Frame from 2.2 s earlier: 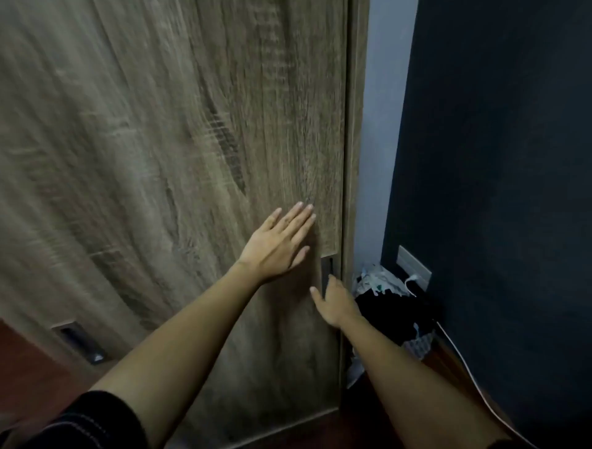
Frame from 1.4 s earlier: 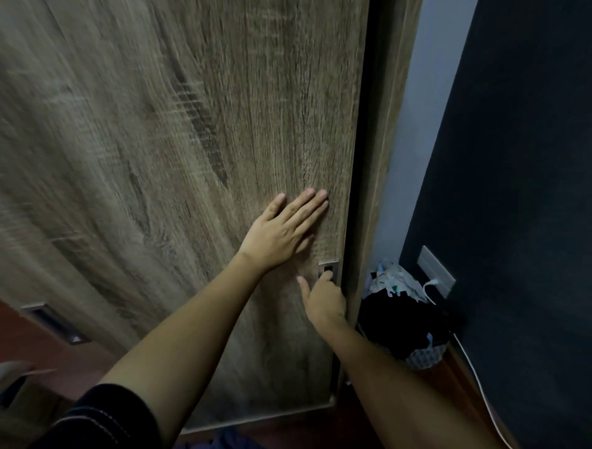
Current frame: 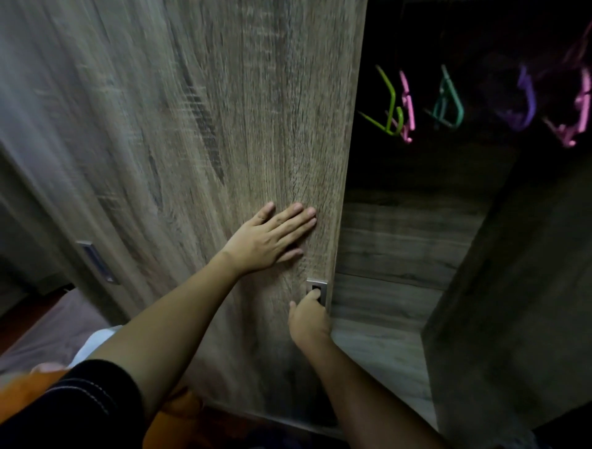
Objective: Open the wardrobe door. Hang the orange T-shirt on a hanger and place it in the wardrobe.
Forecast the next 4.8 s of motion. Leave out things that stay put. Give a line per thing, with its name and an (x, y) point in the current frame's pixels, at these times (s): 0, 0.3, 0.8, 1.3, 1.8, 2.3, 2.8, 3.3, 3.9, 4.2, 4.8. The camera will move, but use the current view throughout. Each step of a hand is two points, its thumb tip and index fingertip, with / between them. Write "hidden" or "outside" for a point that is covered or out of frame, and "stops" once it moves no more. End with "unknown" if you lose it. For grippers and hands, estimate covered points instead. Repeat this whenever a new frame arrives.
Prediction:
wooden sliding wardrobe door: (194, 185) (161, 187) (124, 189) (81, 127) stops
orange T-shirt: (32, 391) (32, 391) (32, 391) (32, 391) (32, 391) outside hidden hidden outside outside (549, 358)
left hand: (302, 246)/(314, 215) (275, 242)/(283, 211) (240, 239)/(260, 209) (96, 346)/(65, 317) outside outside (73, 444)/(81, 414) (307, 399)/(228, 416) (423, 250)/(410, 267) (446, 290)/(444, 274) (426, 196)/(432, 144)
right hand: (294, 300)/(315, 291) (271, 302)/(296, 283) (259, 320)/(276, 293) (177, 326)/(189, 312) outside/(27, 373) (24, 371)/(27, 373) (39, 273)/(0, 306) (378, 314)/(356, 276) outside outside outside/(571, 144)

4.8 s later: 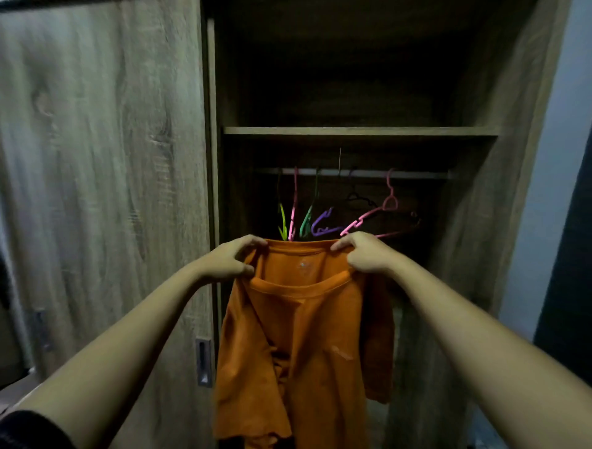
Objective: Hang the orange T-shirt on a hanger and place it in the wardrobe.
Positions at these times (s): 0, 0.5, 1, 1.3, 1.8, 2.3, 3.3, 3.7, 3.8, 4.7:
orange T-shirt: (301, 347) (330, 315) (341, 310) (339, 323) (329, 373) (328, 356) (340, 379) (342, 396) (338, 399) (277, 361)
lime green plastic hanger: (282, 218) (282, 218) (277, 200) (268, 194) (257, 239) (270, 303) (289, 275) (336, 296) (326, 297) (275, 257)
left hand: (257, 268)/(267, 245) (273, 204)/(270, 212) (279, 200)/(282, 208) (271, 205)/(269, 208) (238, 285)/(230, 295) (224, 342)/(225, 344) (287, 380)/(287, 371) (247, 335)/(242, 337) (259, 325)/(260, 314) (230, 266)/(231, 269)
right hand: (354, 258)/(330, 247) (330, 236)/(318, 223) (342, 259)/(329, 239) (343, 267)/(330, 251) (334, 290)/(329, 273) (335, 278)/(321, 252) (291, 245)/(301, 236) (331, 286)/(340, 259) (323, 289)/(331, 262) (375, 295)/(383, 294)

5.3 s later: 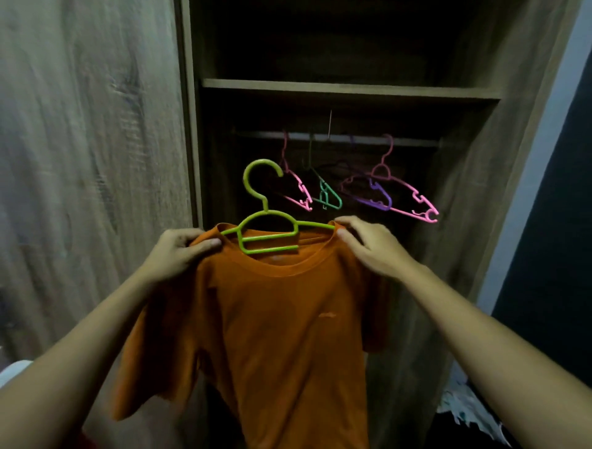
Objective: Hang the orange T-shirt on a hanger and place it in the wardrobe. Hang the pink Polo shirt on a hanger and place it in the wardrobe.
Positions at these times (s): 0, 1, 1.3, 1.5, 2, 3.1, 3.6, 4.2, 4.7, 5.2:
orange T-shirt: (278, 333) (305, 356) (305, 368) (289, 375) (253, 357) (255, 237) (239, 260) stops
lime green plastic hanger: (268, 230) (318, 241) (311, 258) (309, 260) (291, 236) (247, 149) (251, 155) hidden hidden hidden
left hand: (217, 241)/(220, 247) (240, 258)/(239, 253) (236, 279)/(233, 288) (243, 284)/(235, 291) (260, 267)/(249, 273) (268, 185)/(257, 167) (268, 205)/(241, 188) (89, 366)/(51, 344) outside outside
right hand: (341, 232)/(336, 231) (363, 241)/(359, 246) (382, 250)/(380, 244) (320, 273)/(311, 274) (260, 253)/(256, 262) (248, 163)/(247, 167) (257, 169)/(267, 157) (116, 317)/(116, 301) outside outside

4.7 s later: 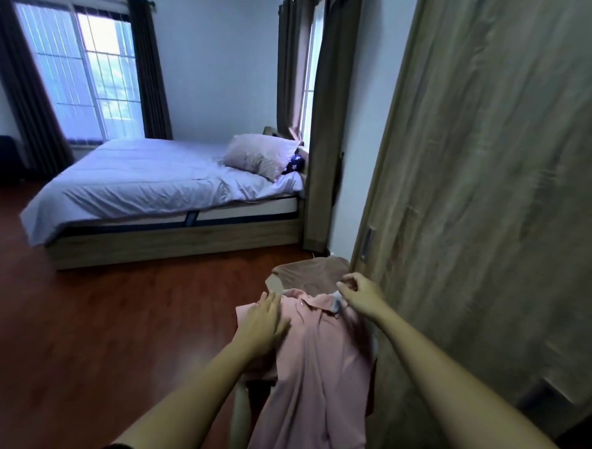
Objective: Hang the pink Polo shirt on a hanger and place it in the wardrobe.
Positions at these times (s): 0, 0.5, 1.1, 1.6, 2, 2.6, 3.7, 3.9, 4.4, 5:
pink polo shirt: (314, 366) (314, 360) (329, 358) outside outside hidden hidden hidden hidden hidden
left hand: (292, 313)/(277, 290) (285, 322)/(275, 325) (365, 277)/(359, 258) (376, 336)/(387, 322) outside outside outside outside outside outside
right hand: (338, 285)/(343, 280) (336, 286)/(344, 276) (400, 247)/(380, 239) outside unknown

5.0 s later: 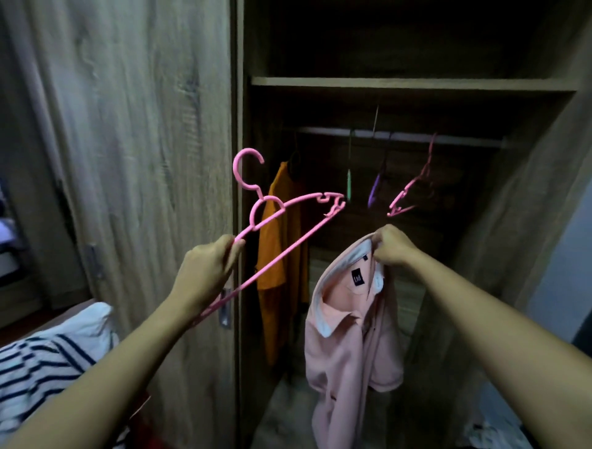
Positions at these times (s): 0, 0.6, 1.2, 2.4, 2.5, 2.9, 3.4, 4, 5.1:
pink polo shirt: (352, 338) (342, 335) (378, 313) (344, 304) (345, 307) (333, 297) (333, 298) (299, 299) (274, 307)
pink plastic hanger: (268, 231) (315, 262) (324, 206) (364, 216) (361, 217) (347, 204) (351, 199) (300, 185) (288, 219)
left hand: (242, 244)/(229, 255) (289, 269)/(279, 276) (317, 306)/(315, 283) (304, 224)/(300, 199) (307, 227)/(300, 213) (294, 213)/(292, 216) (295, 210)/(306, 193) (259, 193)/(258, 191) (254, 243)/(251, 244)
right hand: (382, 255)/(379, 260) (338, 249)/(324, 229) (356, 192)/(376, 198) (389, 223)/(411, 239) (386, 221)/(405, 236) (409, 201)/(406, 208) (389, 214)/(393, 199) (433, 274)/(437, 275) (309, 211)/(309, 220)

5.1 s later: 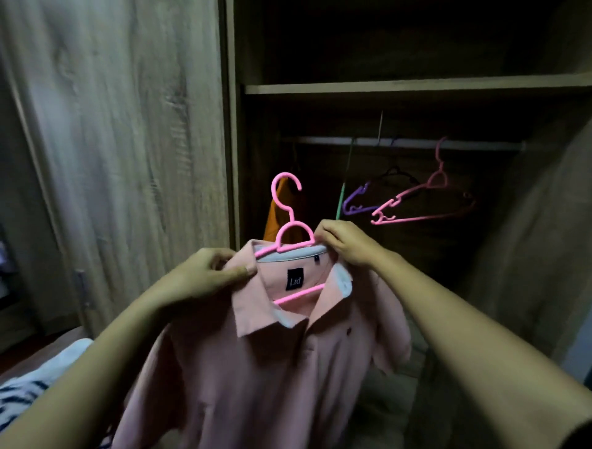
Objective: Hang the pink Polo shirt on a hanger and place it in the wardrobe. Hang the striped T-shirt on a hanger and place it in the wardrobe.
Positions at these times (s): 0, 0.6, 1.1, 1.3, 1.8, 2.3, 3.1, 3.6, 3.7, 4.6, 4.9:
pink polo shirt: (282, 352) (289, 281) (298, 245) (301, 246) (309, 260) (315, 281) stops
pink plastic hanger: (294, 245) (305, 189) (317, 155) (319, 161) (318, 165) stops
black and white striped T-shirt: (37, 384) (37, 384) (37, 384) (37, 384) (37, 384) (37, 384) (37, 384) outside outside outside outside
left hand: (256, 274)/(252, 275) (300, 213)/(301, 218) (317, 170)/(314, 171) (319, 179)/(319, 180) (314, 189)/(302, 179) (229, 328)/(209, 298) outside outside outside (39, 307)/(53, 296) (102, 313)/(91, 322)
right hand: (316, 231)/(317, 241) (336, 210)/(346, 185) (344, 198)/(351, 173) (346, 200)/(353, 176) (333, 204)/(344, 175) (261, 307)/(271, 272) (52, 362)/(77, 332) (81, 347)/(95, 350) (88, 345)/(94, 351) (56, 227)/(51, 229) (188, 250)/(167, 228)

